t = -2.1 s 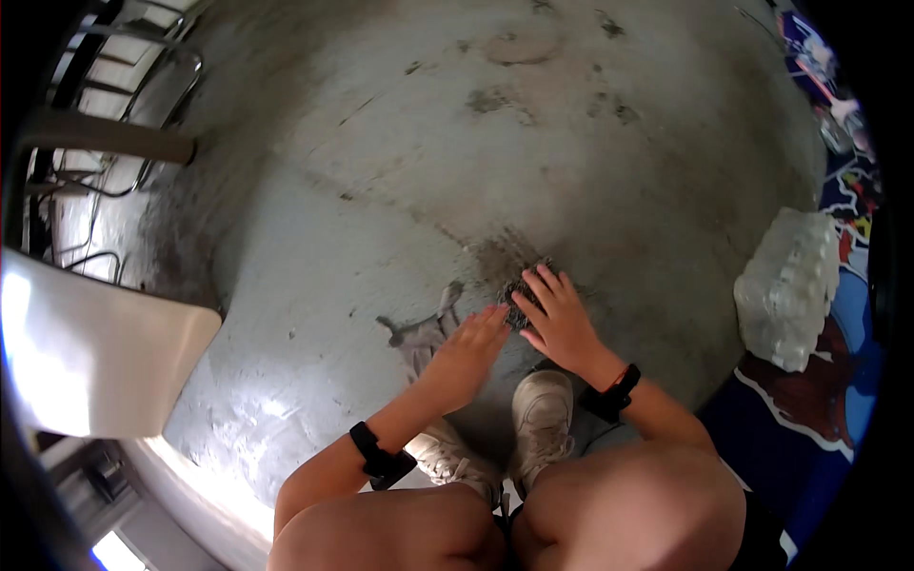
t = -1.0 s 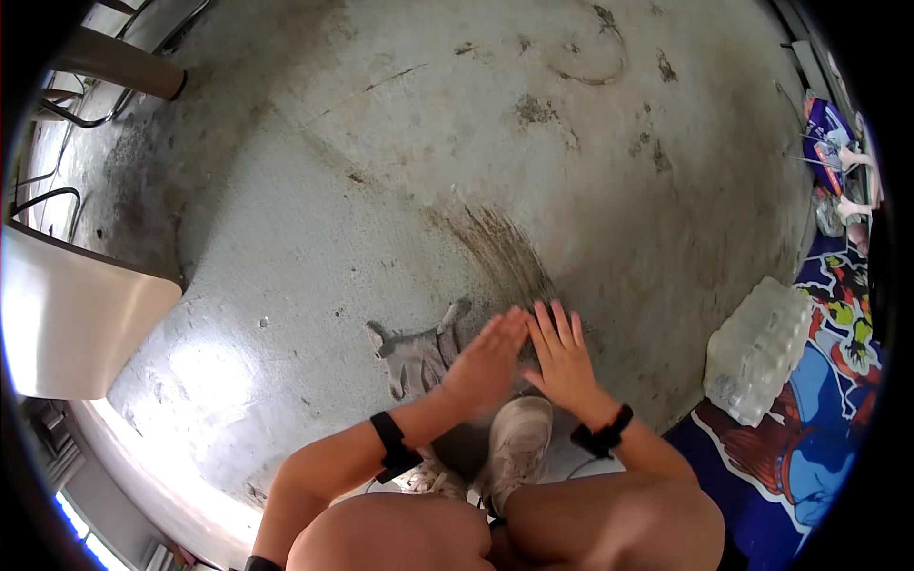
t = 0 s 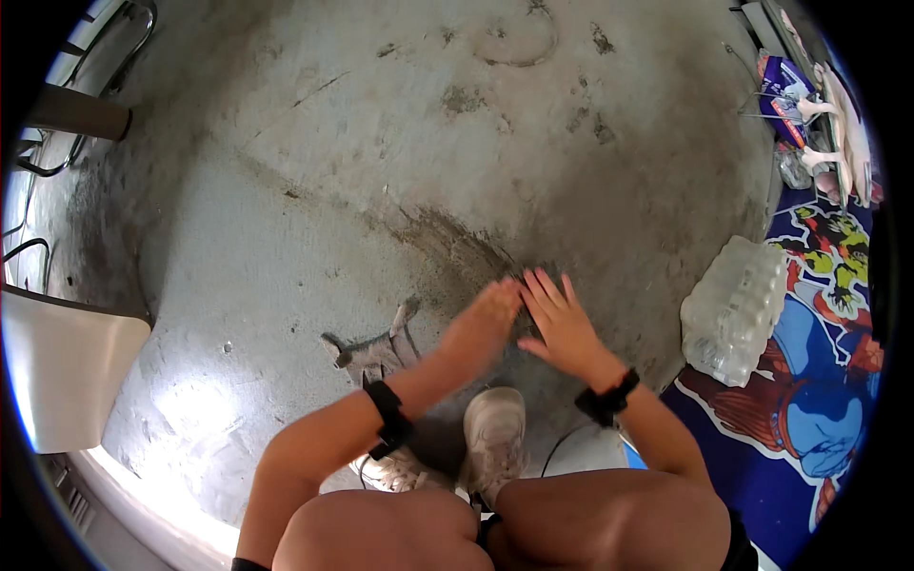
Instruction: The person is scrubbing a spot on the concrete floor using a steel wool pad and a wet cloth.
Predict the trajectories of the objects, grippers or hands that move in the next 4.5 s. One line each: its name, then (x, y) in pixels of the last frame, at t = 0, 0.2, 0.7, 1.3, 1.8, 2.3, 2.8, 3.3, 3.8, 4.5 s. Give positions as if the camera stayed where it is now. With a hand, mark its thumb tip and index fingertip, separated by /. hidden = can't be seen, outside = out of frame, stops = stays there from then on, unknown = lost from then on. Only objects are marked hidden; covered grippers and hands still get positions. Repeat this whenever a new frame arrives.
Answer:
steel wool pad: (521, 303) (534, 341) (519, 345) (511, 328) (507, 328) (499, 352) (501, 349) (507, 340) (504, 337) (507, 326)
left hand: (496, 328)/(511, 292) (507, 366)/(524, 332) (490, 377)/(507, 341) (491, 345)/(503, 310) (478, 368)/(492, 333) (471, 386)/(485, 354) (472, 388)/(486, 355) (479, 382)/(490, 348) (481, 370)/(490, 335) (479, 364)/(490, 332)
right hand: (520, 343)/(523, 286) (523, 382)/(534, 328) (508, 386)/(517, 336) (519, 354)/(516, 306) (526, 328)/(517, 294) (507, 363)/(511, 327) (502, 370)/(505, 337) (515, 337)/(512, 324) (514, 324)/(513, 312) (519, 322)/(518, 314)

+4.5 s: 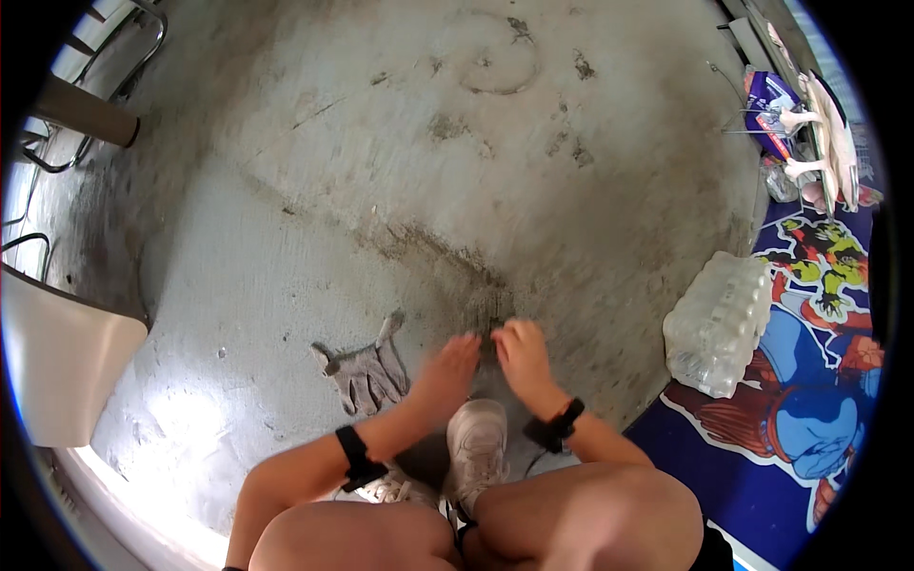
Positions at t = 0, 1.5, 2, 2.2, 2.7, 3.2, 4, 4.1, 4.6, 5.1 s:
steel wool pad: (487, 343) (444, 288) (311, 178) (343, 199) (337, 216) (387, 234) (465, 262) (496, 297) (403, 250) (522, 362)
left hand: (460, 379)/(471, 348) (424, 338)/(435, 285) (309, 210)/(297, 160) (339, 222)/(324, 177) (341, 235)/(314, 193) (229, 168)/(216, 130) (456, 298)/(453, 243) (479, 335)/(485, 281) (395, 289)/(390, 231) (497, 388)/(514, 339)
right hand: (499, 339)/(496, 330) (446, 318)/(432, 268) (318, 194)/(296, 144) (346, 216)/(322, 162) (342, 227)/(316, 177) (233, 160)/(221, 118) (470, 280)/(454, 230) (496, 319)/(489, 271) (410, 271)/(396, 219) (515, 378)/(520, 335)

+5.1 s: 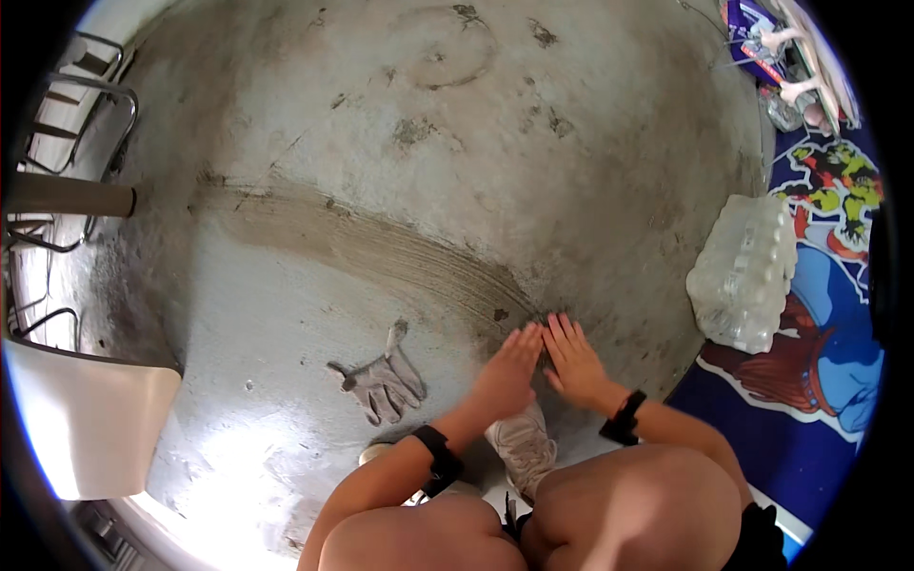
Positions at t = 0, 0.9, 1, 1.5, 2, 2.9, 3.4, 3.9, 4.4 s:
steel wool pad: (544, 350) (529, 353) (497, 308) (529, 360) (523, 358) (483, 333) (474, 304) (401, 273) (409, 242)
left hand: (523, 379)/(532, 328) (525, 380)/(519, 327) (498, 342)/(490, 289) (523, 382)/(519, 339) (512, 390)/(510, 345) (475, 366)/(471, 317) (467, 345)/(460, 291) (388, 303)/(390, 261) (400, 273)/(393, 230)
right hand: (540, 367)/(537, 323) (533, 364)/(527, 322) (509, 328)/(500, 283) (537, 376)/(526, 336) (531, 377)/(520, 337) (492, 357)/(478, 307) (489, 338)/(467, 283) (426, 308)/(394, 251) (441, 276)/(393, 223)

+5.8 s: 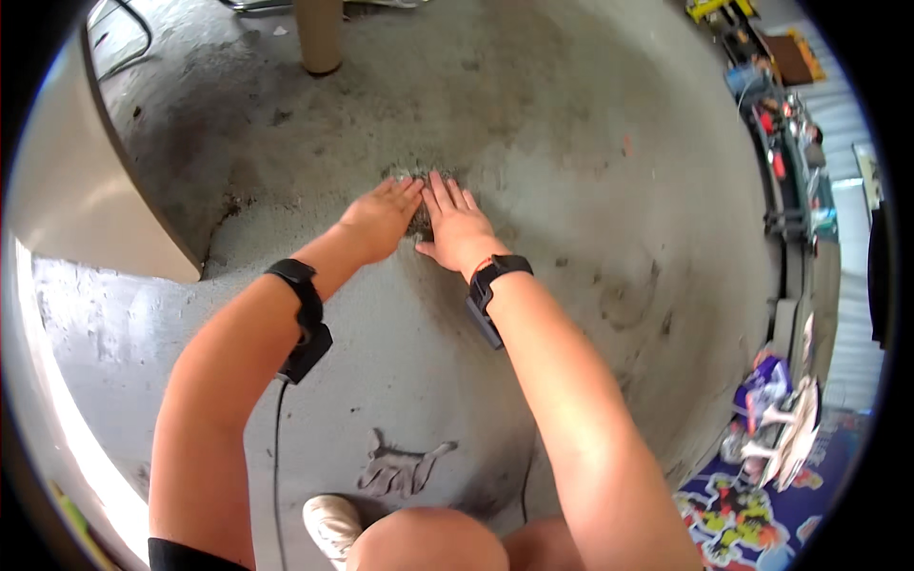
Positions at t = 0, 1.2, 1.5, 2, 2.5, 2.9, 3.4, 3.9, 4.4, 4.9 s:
steel wool pad: (421, 211) (548, 450) (522, 458) (476, 433) (550, 410) (562, 415) stops
gray cloth glove: (400, 467) (400, 467) (393, 466) (402, 490) (358, 494) (440, 538) (550, 501) (474, 488) (478, 478) (507, 485)
left hand: (394, 220)/(420, 185) (433, 454)/(461, 441) (380, 436)/(391, 421) (375, 493)/(376, 482) (314, 474)/(328, 457) (362, 532)/(399, 494) (536, 484)/(531, 478) (435, 491)/(445, 470) (443, 507)/(469, 478) (478, 510)/(503, 478)
right hand: (422, 241)/(430, 181) (550, 476)/(553, 469) (549, 465)/(542, 456) (508, 430)/(498, 429) (585, 405)/(590, 403) (564, 451)/(572, 440) (547, 489)/(554, 469) (483, 495)/(487, 486) (451, 508)/(477, 475) (481, 507)/(510, 472)

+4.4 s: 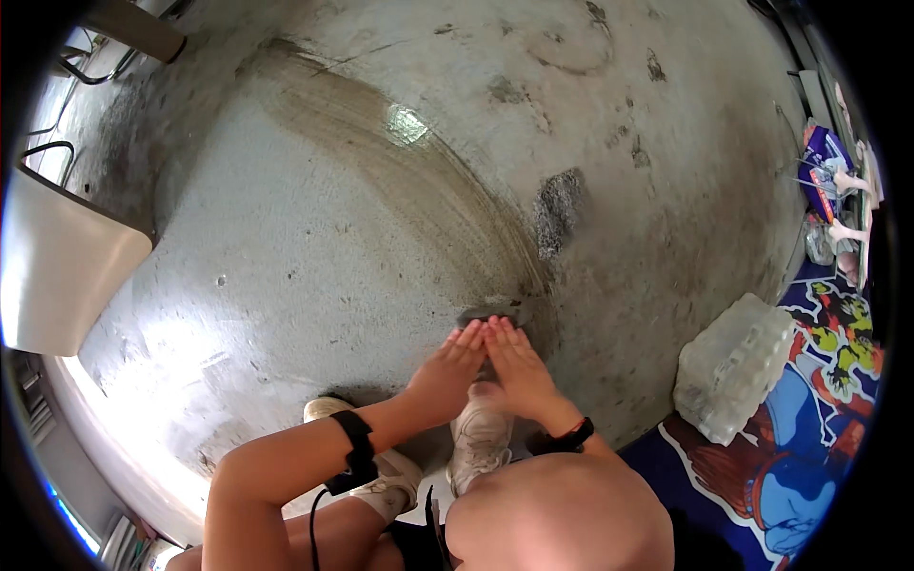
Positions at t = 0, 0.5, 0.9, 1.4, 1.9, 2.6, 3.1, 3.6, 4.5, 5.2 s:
steel wool pad: (558, 211) (558, 211) (558, 211) (558, 211) (558, 211) (558, 211) (461, 119) (497, 71) (506, 70) (506, 70)
gray cloth glove: (488, 328) (537, 331) (483, 275) (388, 149) (441, 302) (354, 115) (417, 213) (415, 217) (411, 226) (534, 287)
left hand: (467, 382)/(483, 334) (518, 376)/(532, 323) (474, 332)/(472, 274) (390, 211)/(382, 154) (430, 365)/(426, 307) (349, 182)/(338, 127) (406, 300)/(404, 233) unknown
right hand: (478, 381)/(489, 325) (521, 371)/(538, 312) (478, 332)/(471, 260) unknown

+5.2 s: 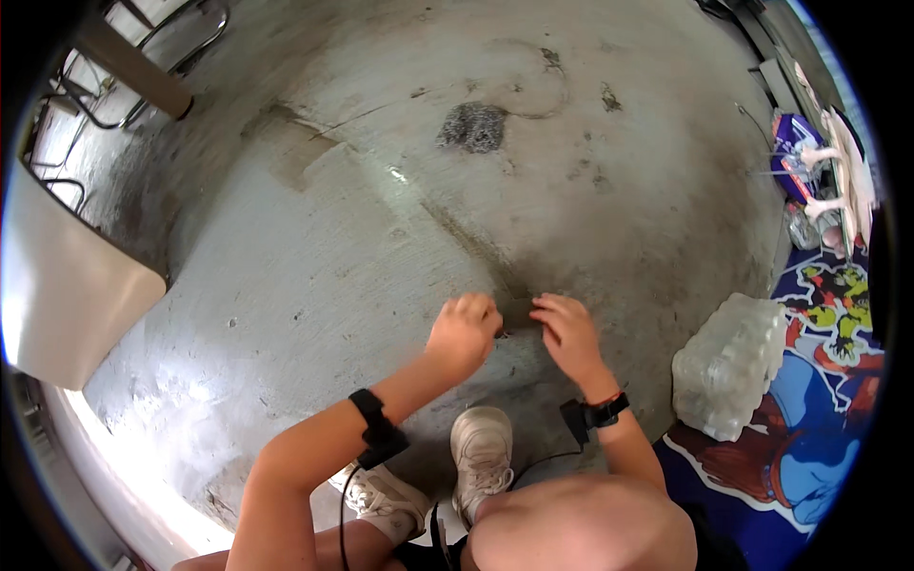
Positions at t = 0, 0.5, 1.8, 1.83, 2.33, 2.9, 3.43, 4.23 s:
gray cloth glove: (514, 314) (524, 337) (501, 299) (502, 294) (438, 218) (432, 242) (526, 348) (426, 219)
left hand: (483, 334)/(493, 321) (502, 347)/(528, 303) (496, 355)/(498, 306) (494, 349)/(495, 301) (433, 283)/(431, 221) (436, 309)/(436, 250) (521, 405)/(524, 358) (426, 291)/(424, 236)
right hand: (547, 321)/(537, 307) (535, 354)/(535, 318) (503, 345)/(506, 293) (501, 340)/(503, 287) (446, 264)/(435, 204) (446, 277)/(441, 228) (530, 384)/(532, 340) (435, 268)/(429, 212)

